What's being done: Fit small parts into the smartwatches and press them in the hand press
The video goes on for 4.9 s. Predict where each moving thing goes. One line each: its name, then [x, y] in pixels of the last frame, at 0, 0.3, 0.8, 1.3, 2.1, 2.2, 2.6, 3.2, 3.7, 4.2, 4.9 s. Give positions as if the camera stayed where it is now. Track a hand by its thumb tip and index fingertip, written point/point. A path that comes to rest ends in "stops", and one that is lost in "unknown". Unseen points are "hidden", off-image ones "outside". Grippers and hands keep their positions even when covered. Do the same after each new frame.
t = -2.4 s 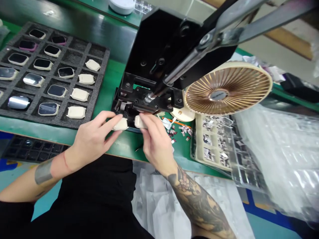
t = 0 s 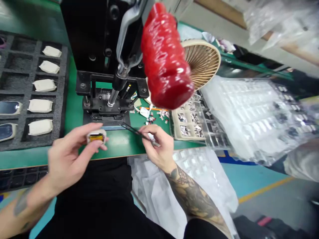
black tweezers: [140, 134] [123, 143] [145, 140] [133, 137] [145, 135] [141, 129] [218, 151] [134, 134] [132, 132] stops
cream smartwatch: [96, 137] [113, 133] [106, 132] [105, 131] [102, 129] [101, 130] [101, 130] [105, 133] [109, 140] [111, 139] [114, 143]
left hand: [103, 141]/[103, 126] [115, 134]/[118, 123] [112, 134]/[111, 121] [111, 134]/[111, 122] [108, 132]/[107, 118] [108, 132]/[107, 118] [106, 129]/[104, 119] [111, 136]/[107, 129] [113, 143]/[111, 132] [114, 143]/[116, 137] [117, 143]/[122, 142]
right hand: [147, 136]/[147, 137] [124, 147]/[122, 139] [139, 146]/[133, 137] [122, 136]/[117, 133] [134, 136]/[131, 131] [133, 128]/[131, 124] [218, 135]/[203, 144] [137, 134]/[133, 129] [189, 107]/[183, 104] [196, 106]/[193, 106] [120, 142]/[122, 144]

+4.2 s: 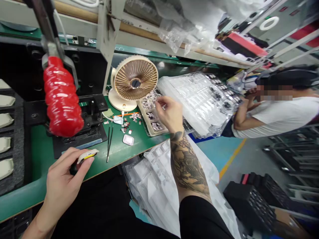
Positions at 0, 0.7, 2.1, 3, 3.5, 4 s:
cream smartwatch: [87, 156] [91, 158] [83, 150] [83, 154] [85, 151] [69, 165]
cream watch back cover: hidden hidden [180, 153] [83, 153] [85, 151] [69, 165]
left hand: [91, 159]/[91, 152] [93, 158]/[98, 156] [88, 155]/[78, 137] [85, 158]/[85, 147] [89, 158]/[85, 140] [76, 169]/[69, 156]
right hand: [156, 104]/[154, 104] [95, 157]/[98, 158] [181, 153]/[180, 148] [86, 153]/[81, 153] unknown

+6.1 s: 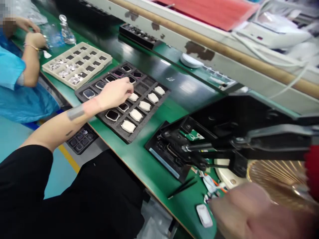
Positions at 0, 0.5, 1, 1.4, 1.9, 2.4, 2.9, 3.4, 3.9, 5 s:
black tweezers: [181, 188] [194, 189] [222, 225] [210, 213] [213, 220] outside [205, 218] [184, 200] stops
cream smartwatch: [124, 107] [137, 126] [155, 150] [172, 174] [172, 173] [170, 162] [168, 177] [168, 179] [169, 181] [172, 178]
tiny watch component: hidden hidden hidden hidden hidden hidden hidden hidden outside [192, 192]

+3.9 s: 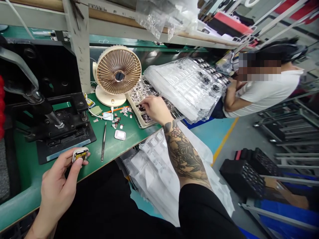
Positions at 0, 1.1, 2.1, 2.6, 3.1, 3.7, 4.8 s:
cream smartwatch: [80, 155] [77, 153] [74, 158] [70, 157] [66, 156] [67, 151] [70, 155]
cream watch back cover: hidden hidden hidden [172, 150] [163, 144] [62, 152] [66, 156]
tiny watch component: [139, 104] [83, 150] hidden hidden hidden hidden hidden
left hand: [82, 156]/[81, 147] [77, 156]/[76, 147] [79, 159]/[70, 158] unknown
right hand: [144, 105]/[140, 107] [88, 145]/[84, 150] [96, 171]/[108, 168] [169, 150]/[172, 147] [169, 143]/[162, 139] [73, 156]/[56, 154] [72, 161]/[58, 158]

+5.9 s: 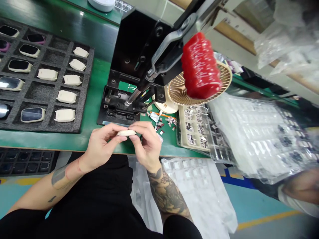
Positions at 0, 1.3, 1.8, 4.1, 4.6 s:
black tweezers: [143, 135] [143, 135] hidden [140, 138] [165, 143]
cream smartwatch: hidden [123, 108] [120, 108] [48, 91] [48, 91]
cream smartwatch: [127, 133] [117, 131] [116, 131] hidden hidden
cream smartwatch: [32, 115] [32, 115] [32, 115] [108, 127] [127, 130]
cream watch back cover: hidden [123, 108] [120, 108] [48, 91] [48, 91]
cream watch back cover: [127, 132] [117, 130] [116, 130] hidden hidden
left hand: [128, 136]/[128, 132] [122, 138]/[117, 125] [113, 136]/[118, 123] [107, 137]/[107, 117] [132, 134]/[129, 122]
right hand: [131, 134]/[128, 130] [198, 93]/[177, 77] [124, 113]/[117, 106] [146, 138]/[140, 135] [145, 137]/[150, 134]

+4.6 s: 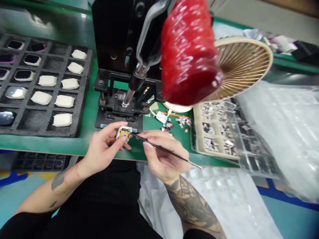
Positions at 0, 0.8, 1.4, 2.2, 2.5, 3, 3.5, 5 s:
black tweezers: [167, 151] [164, 140] outside [148, 137] [148, 137] [148, 137] [148, 137] hidden
cream smartwatch: [124, 134] [118, 130] [129, 137] [127, 139] [128, 139] [129, 142] [125, 143] hidden
tiny watch component: hidden hidden hidden hidden [207, 124] [148, 134] [131, 140] hidden
left hand: [129, 138]/[128, 125] [125, 132]/[123, 119] [130, 139]/[128, 125] [128, 141]/[124, 129] [127, 140]/[121, 132] [131, 144]/[133, 142] [130, 145]/[132, 143] unknown
right hand: [143, 142]/[146, 140] [146, 136]/[151, 133] [313, 139]/outside [212, 127]/[207, 124] [213, 129]/[206, 124] [151, 134]/[149, 134] [132, 138]/[132, 138] [206, 183]/[212, 183]

